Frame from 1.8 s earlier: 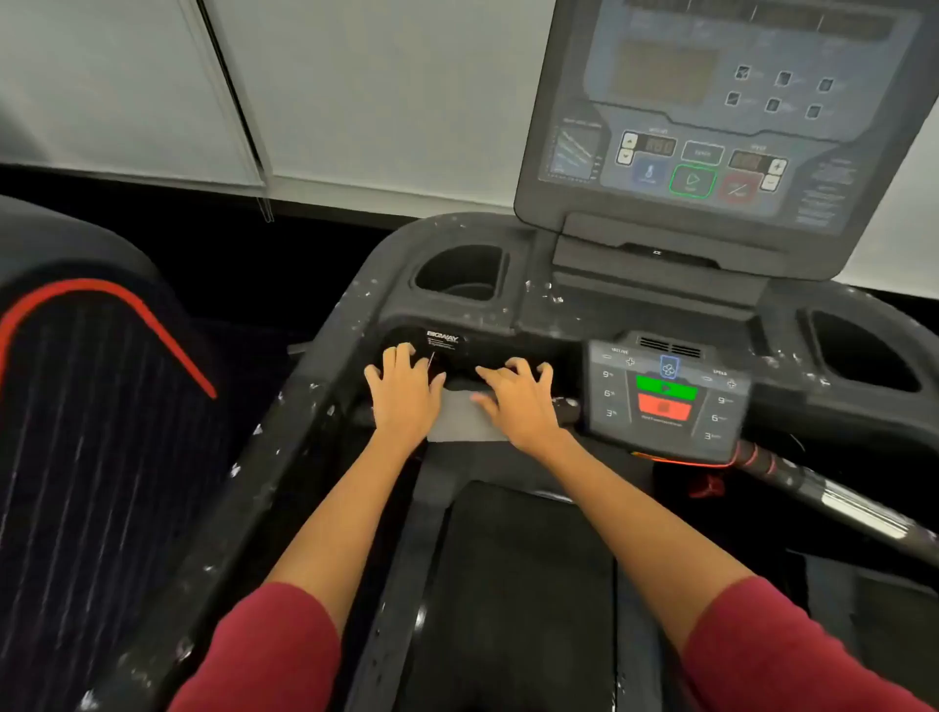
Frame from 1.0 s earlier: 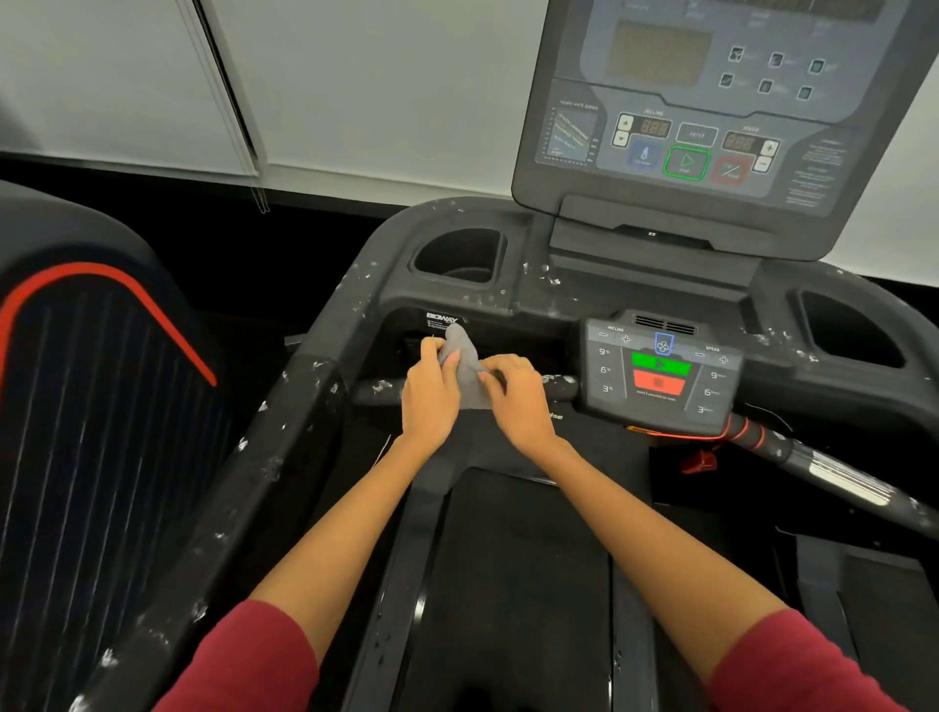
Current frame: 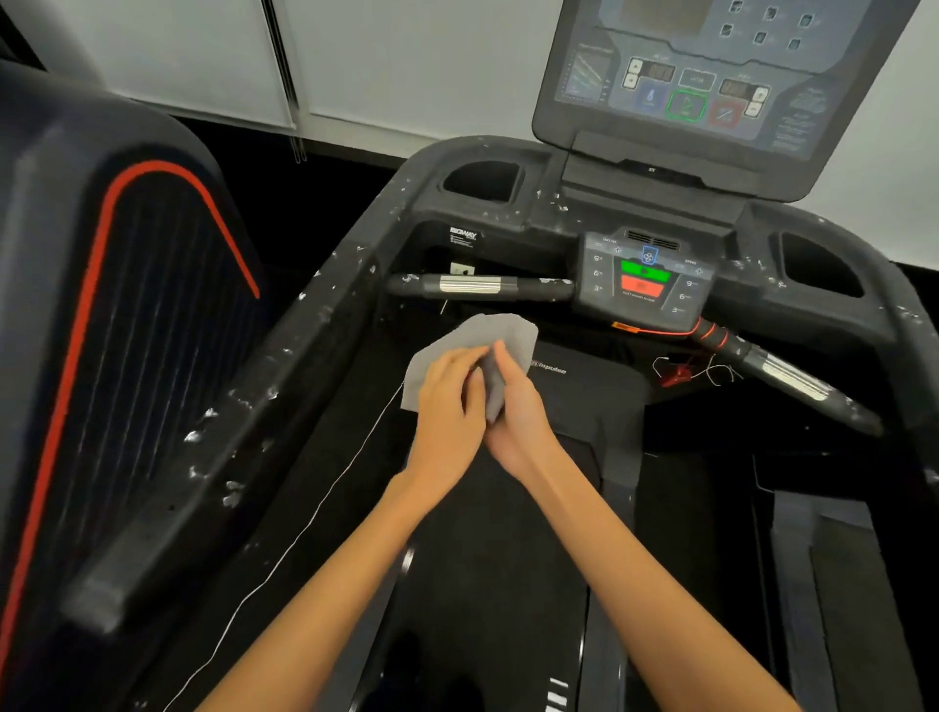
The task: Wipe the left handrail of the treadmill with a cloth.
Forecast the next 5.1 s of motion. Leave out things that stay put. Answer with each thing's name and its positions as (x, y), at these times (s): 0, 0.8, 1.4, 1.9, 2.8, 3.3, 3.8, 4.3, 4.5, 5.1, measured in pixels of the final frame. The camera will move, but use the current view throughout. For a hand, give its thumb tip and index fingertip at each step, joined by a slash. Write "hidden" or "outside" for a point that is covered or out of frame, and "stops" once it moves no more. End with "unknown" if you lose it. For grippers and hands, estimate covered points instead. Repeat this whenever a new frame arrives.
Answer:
gray cloth: (469, 360) (228, 443) (185, 468) (177, 461) (208, 467) (209, 439) (236, 409) (245, 401) (229, 396) (208, 471)
left hand: (474, 371)/(484, 348) (89, 485)/(95, 456) (33, 493)/(82, 457) (43, 493)/(81, 457) (144, 497)/(134, 474) (167, 477)/(177, 471) (185, 433)/(196, 432) (177, 436)/(189, 414) (128, 426)/(142, 402) (115, 416)/(165, 392)
right hand: (499, 349)/(462, 358) (173, 461)/(249, 417) (110, 563)/(98, 523) (121, 515)/(127, 458) (202, 464)/(186, 445) (186, 444)/(184, 427) (213, 397)/(227, 378) (239, 391)/(242, 370) (188, 407)/(205, 417) (206, 452)/(196, 424)

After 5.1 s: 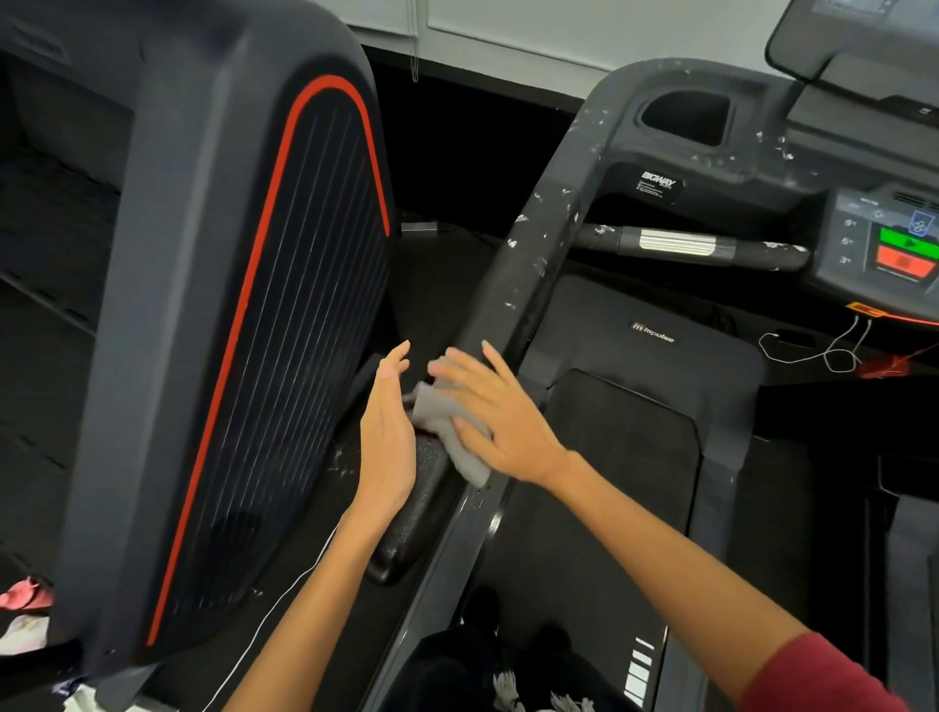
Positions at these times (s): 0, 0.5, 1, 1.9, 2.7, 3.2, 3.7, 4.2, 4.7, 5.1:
gray cloth: (449, 426) (460, 428) (517, 346) (500, 300) (502, 274) (506, 272) (522, 244) (512, 269) (541, 244) (554, 250)
left hand: (383, 363)/(411, 340) (424, 369)/(427, 358) (463, 350)/(442, 333) (465, 326)/(453, 317) (467, 325)/(453, 315) (469, 323)/(453, 313) (487, 296)/(470, 313) (485, 293)/(476, 311) (492, 274)/(483, 299) (509, 272)/(481, 265)
right hand: (450, 407)/(431, 374) (459, 420)/(478, 372) (510, 345)/(549, 324) (490, 307)/(487, 281) (494, 306)/(481, 298) (493, 279)/(476, 273) (534, 253)/(511, 244) (508, 281)/(487, 268) (535, 256)/(532, 227) (552, 256)/(562, 227)

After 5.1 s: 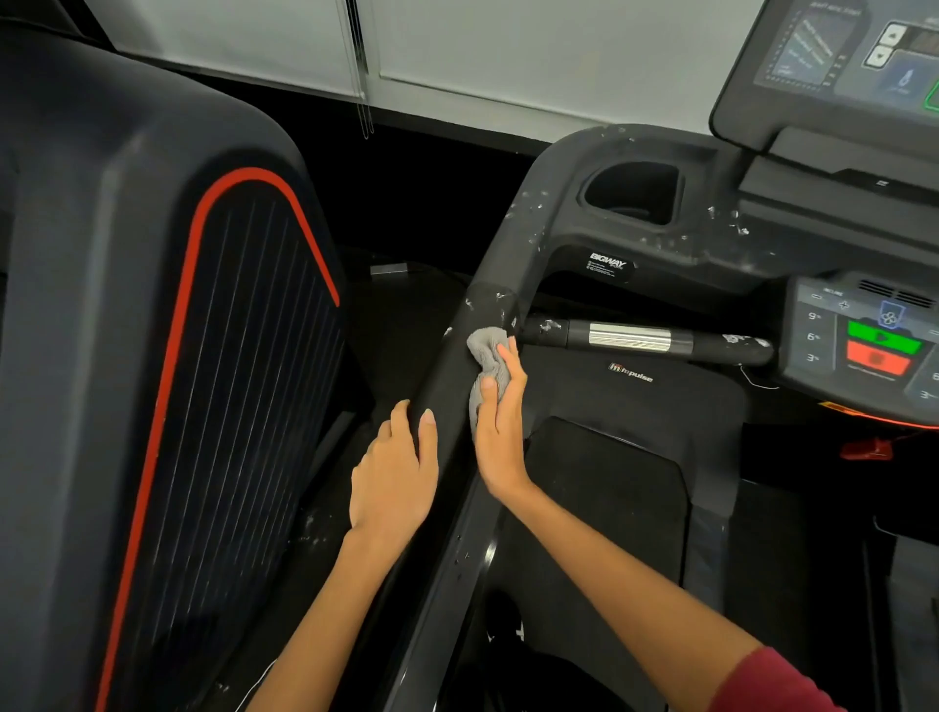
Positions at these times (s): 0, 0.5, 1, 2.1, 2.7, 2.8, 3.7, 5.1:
gray cloth: (487, 370) (457, 374) (491, 292) (479, 303) (488, 333) (495, 318) (497, 284) (489, 293)
left hand: (429, 414)/(404, 395) (429, 414)/(406, 395) (427, 404)/(411, 394) (426, 384)/(427, 394) (445, 347)/(441, 353) (448, 343)/(443, 351) (462, 336)/(442, 332) (464, 308)/(468, 328)
right hand: (485, 378)/(495, 342) (463, 385)/(443, 378) (448, 287)/(438, 285) (451, 305)/(441, 317) (497, 351)/(477, 327) (503, 330)/(483, 312) (509, 289)/(484, 275) (490, 304)/(473, 284)

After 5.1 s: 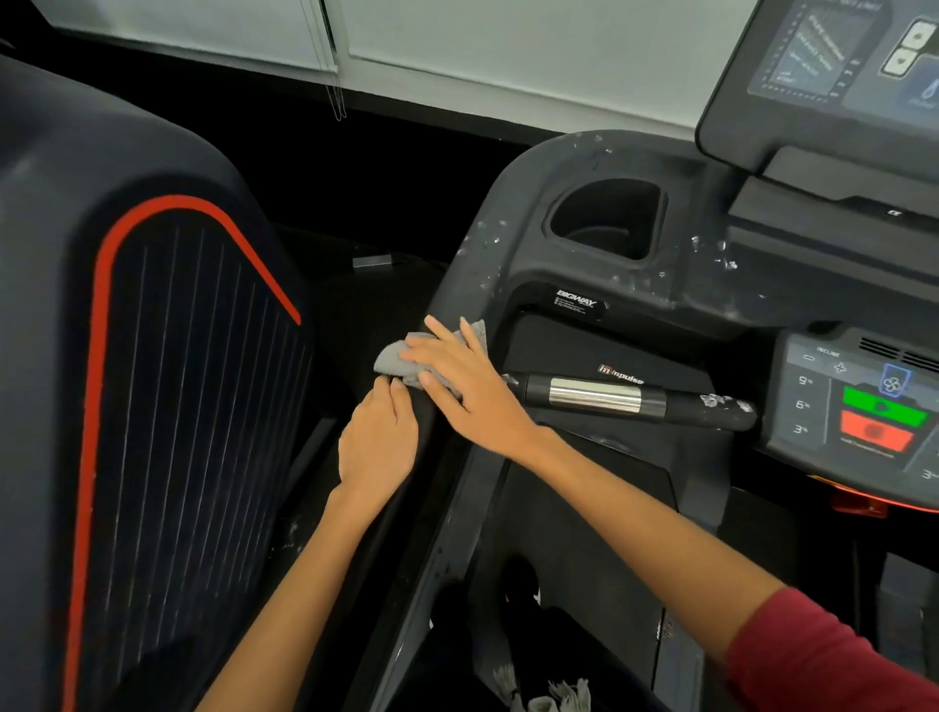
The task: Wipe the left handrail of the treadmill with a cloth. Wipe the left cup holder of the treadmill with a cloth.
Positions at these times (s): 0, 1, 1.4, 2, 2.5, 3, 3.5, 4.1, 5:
gray cloth: (428, 357) (448, 302) (491, 238) (510, 222) (468, 305) (503, 240) (521, 245) (597, 275) (563, 275)
left hand: (398, 379)/(407, 395) (413, 329)/(422, 338) (430, 312)/(434, 333) (428, 308)/(433, 332) (405, 290)/(388, 279) (458, 285)/(438, 266) (461, 284)/(439, 267) (487, 270)/(452, 247) (529, 263)/(533, 231)
right hand: (429, 371)/(410, 347) (430, 312)/(417, 305) (497, 248)/(493, 238) (460, 201)/(465, 208) (426, 316)/(412, 318) (511, 247)/(502, 227) (520, 259)/(517, 226) (608, 310)/(610, 251) (577, 313)/(566, 250)

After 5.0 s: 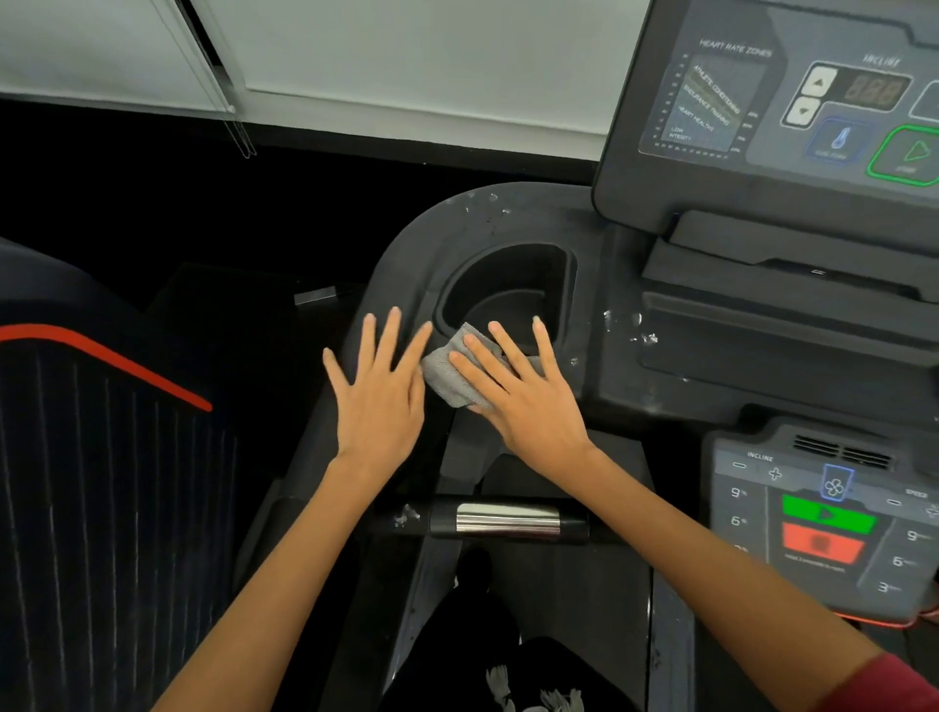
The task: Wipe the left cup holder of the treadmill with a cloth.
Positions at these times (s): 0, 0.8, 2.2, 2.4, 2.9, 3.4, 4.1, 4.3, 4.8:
gray cloth: (465, 368) (475, 354) (449, 285) (437, 313) (451, 295) (462, 254) (490, 229) (519, 216) (528, 223)
left hand: (417, 369)/(421, 327) (470, 356)/(462, 312) (446, 260)/(420, 228) (435, 293)/(411, 258) (461, 268)/(439, 237) (478, 248)/(457, 218) (486, 210)/(463, 197) (509, 194)/(501, 179) (526, 211)/(528, 189)
right hand: (489, 405)/(462, 344) (448, 381)/(456, 342) (509, 336)/(516, 340) (506, 338)/(519, 347) (524, 315)/(535, 308) (530, 309)/(543, 294) (529, 308)/(541, 293) (530, 308)/(542, 289) (530, 309)/(545, 285)

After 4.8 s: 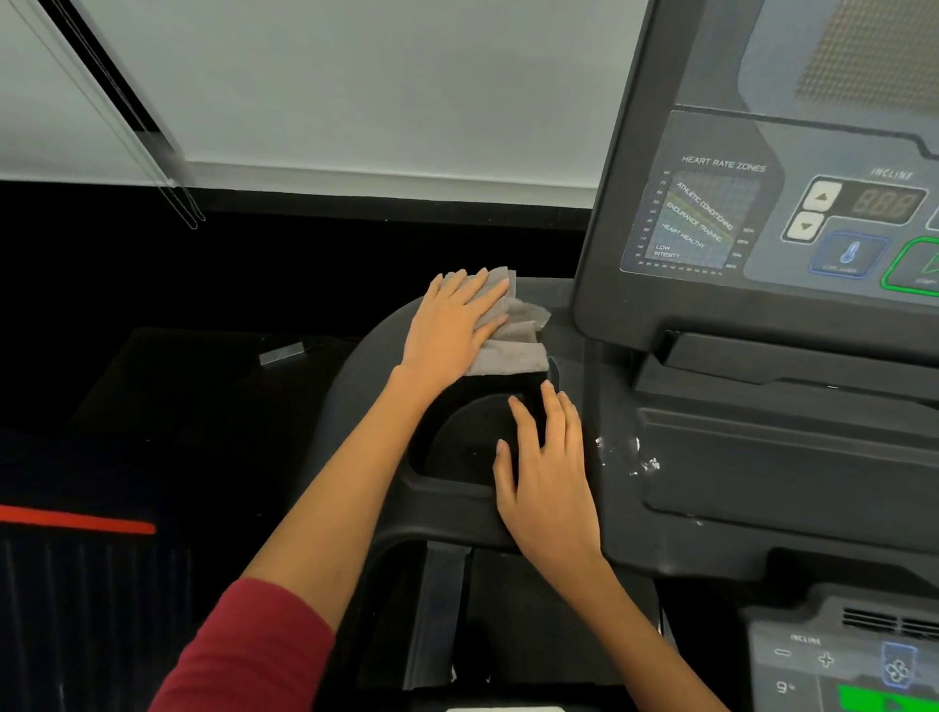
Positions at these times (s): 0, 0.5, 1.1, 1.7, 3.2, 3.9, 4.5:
gray cloth: (499, 324) (565, 346) (496, 326) (553, 374) (534, 364) (479, 316) (567, 367)
left hand: (495, 316)/(496, 285) (569, 352)/(572, 329) (489, 312)/(486, 279) (539, 370)/(543, 354) (422, 409)/(405, 363) (422, 411)/(410, 367) (446, 456)/(441, 407)
right hand: (509, 441)/(523, 403) (510, 441)/(523, 401) (509, 444)/(538, 389) (518, 447)/(552, 390) (503, 362)/(503, 347) (457, 335)/(461, 295) (562, 389)/(576, 364)

